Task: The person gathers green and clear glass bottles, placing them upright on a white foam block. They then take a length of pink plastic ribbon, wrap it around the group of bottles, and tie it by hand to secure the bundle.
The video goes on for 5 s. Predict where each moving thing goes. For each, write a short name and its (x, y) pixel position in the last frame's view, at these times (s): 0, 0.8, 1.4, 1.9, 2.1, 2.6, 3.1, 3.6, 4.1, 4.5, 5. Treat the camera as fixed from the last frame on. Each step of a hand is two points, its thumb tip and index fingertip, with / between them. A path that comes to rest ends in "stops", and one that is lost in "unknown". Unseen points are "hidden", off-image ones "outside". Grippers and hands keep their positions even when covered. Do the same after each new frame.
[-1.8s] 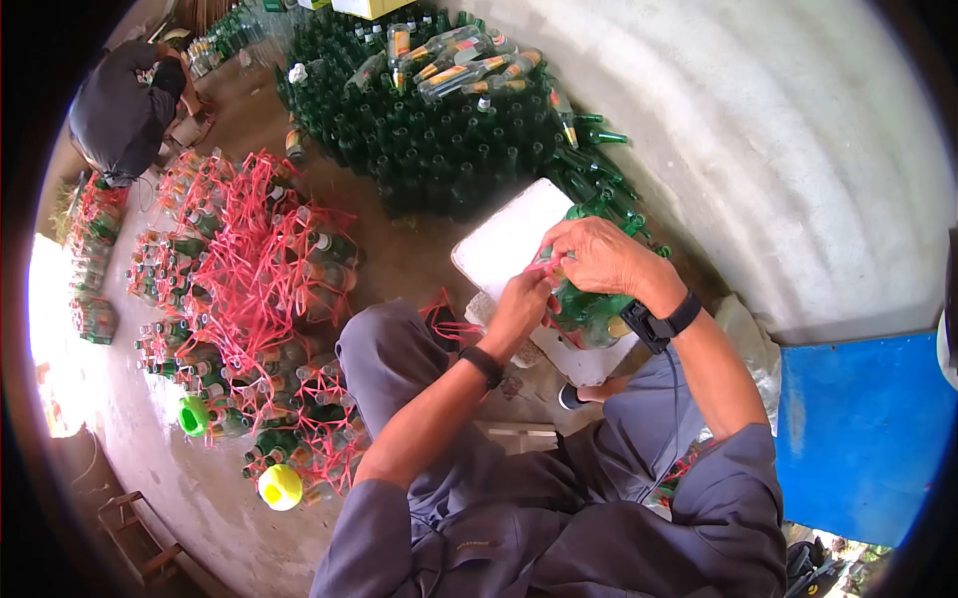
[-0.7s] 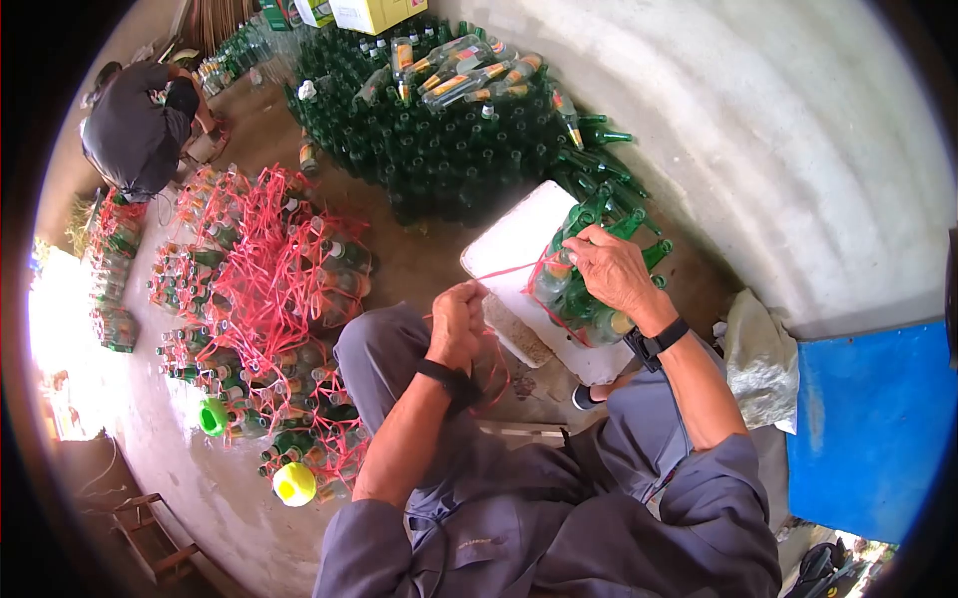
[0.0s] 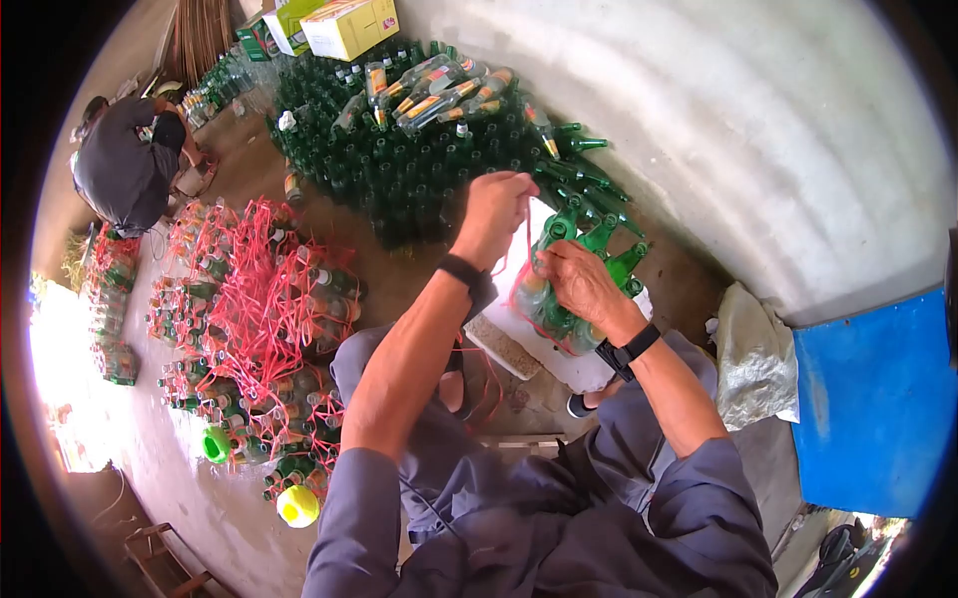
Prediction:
pink plastic ribbon: (530, 254) (527, 275) (549, 328) (577, 339) (572, 349) (545, 369) (557, 371) (544, 360) (530, 351) (543, 343) (526, 321)
left hand: (526, 179)/(531, 195) (508, 273)/(524, 291) (558, 361)/(566, 363) (574, 421)/(578, 419) (571, 434)/(574, 429) (566, 425)/(566, 419) (533, 384)/(532, 382) (531, 305)/(517, 255) (544, 281)/(534, 264) (540, 283)/(527, 271) (438, 278)/(429, 281)
right hand: (547, 270)/(544, 266) (545, 270)/(542, 259) (543, 319)/(535, 303) (572, 295)/(554, 284) (569, 315)/(551, 305) (565, 383)/(540, 376) (567, 362)/(558, 354) (552, 373)/(547, 372) (519, 386)/(525, 382) (558, 376)/(550, 387) (597, 360)/(581, 374)

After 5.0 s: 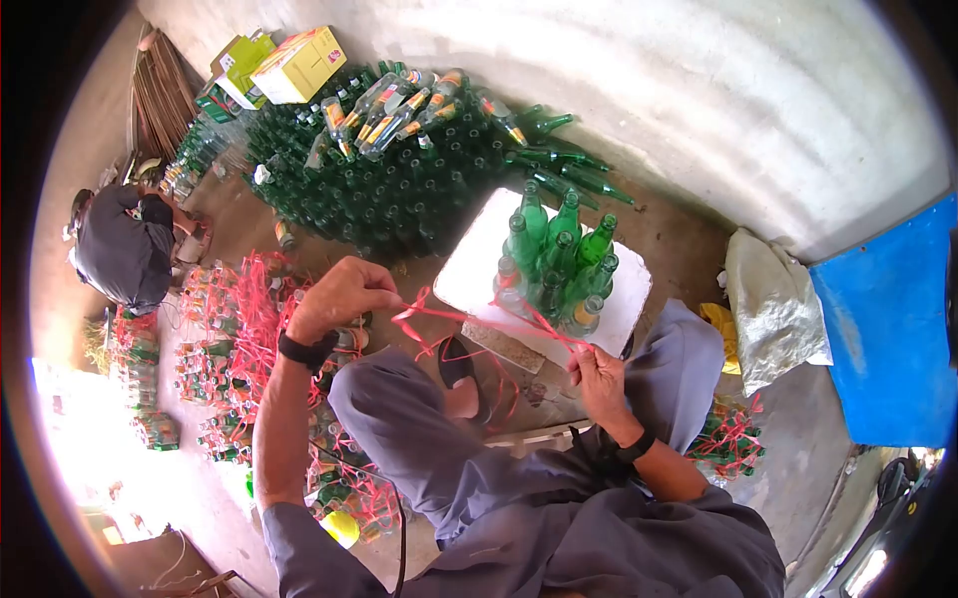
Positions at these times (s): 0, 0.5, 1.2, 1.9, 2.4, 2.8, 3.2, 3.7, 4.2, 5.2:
pink plastic ribbon: (494, 323) (499, 284) (496, 284) (613, 222) (603, 211) (617, 208) (601, 225) (557, 312) (550, 313) (541, 306)
left hand: (396, 301)/(390, 304) (442, 275)/(441, 307) (379, 242)/(378, 253) (551, 164)/(538, 174) (584, 171)/(581, 177) (592, 150)/(580, 164) (528, 186)/(517, 200) (497, 256)/(492, 271) (500, 304)/(508, 315) (520, 286)/(525, 292)
right hand: (580, 347)/(568, 364) (583, 344)/(567, 367) (627, 327)/(588, 349) (648, 312)/(596, 337) (642, 310)/(594, 338) (634, 306)/(594, 339) (622, 304)/(598, 329) (603, 315)/(597, 319) (587, 333)/(579, 338) (509, 364)/(497, 371)

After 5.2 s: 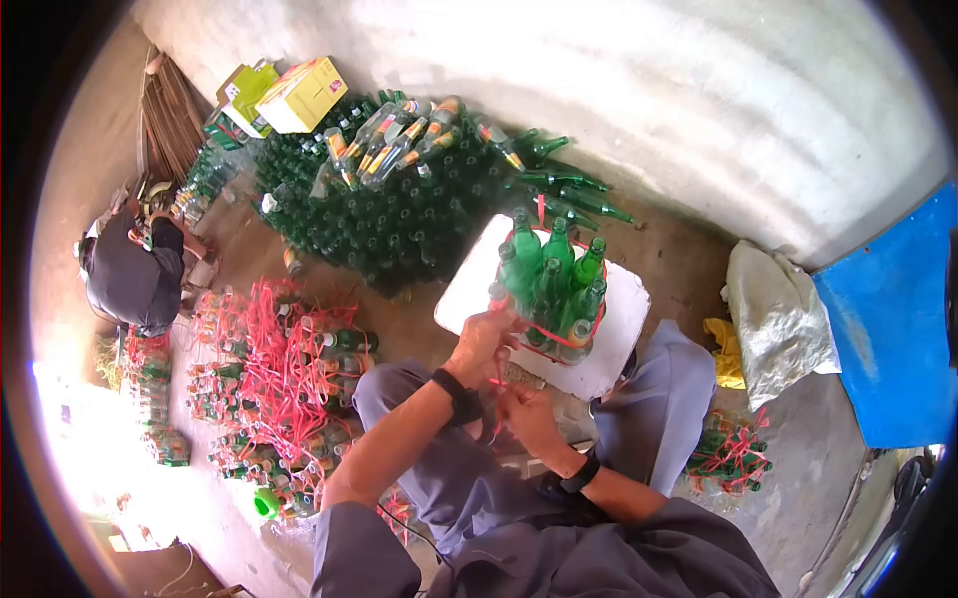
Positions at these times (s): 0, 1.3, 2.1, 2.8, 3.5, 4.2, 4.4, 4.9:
pink plastic ribbon: (531, 332) (530, 332) (530, 329) (523, 325) (519, 324) (498, 298) stops
right hand: (501, 388)/(490, 395) (509, 414)/(505, 402) (581, 302)/(604, 296) (592, 302)/(614, 292) (539, 282)/(559, 268) (494, 253)/(521, 259) (491, 250)/(513, 262) (496, 254)/(511, 265)

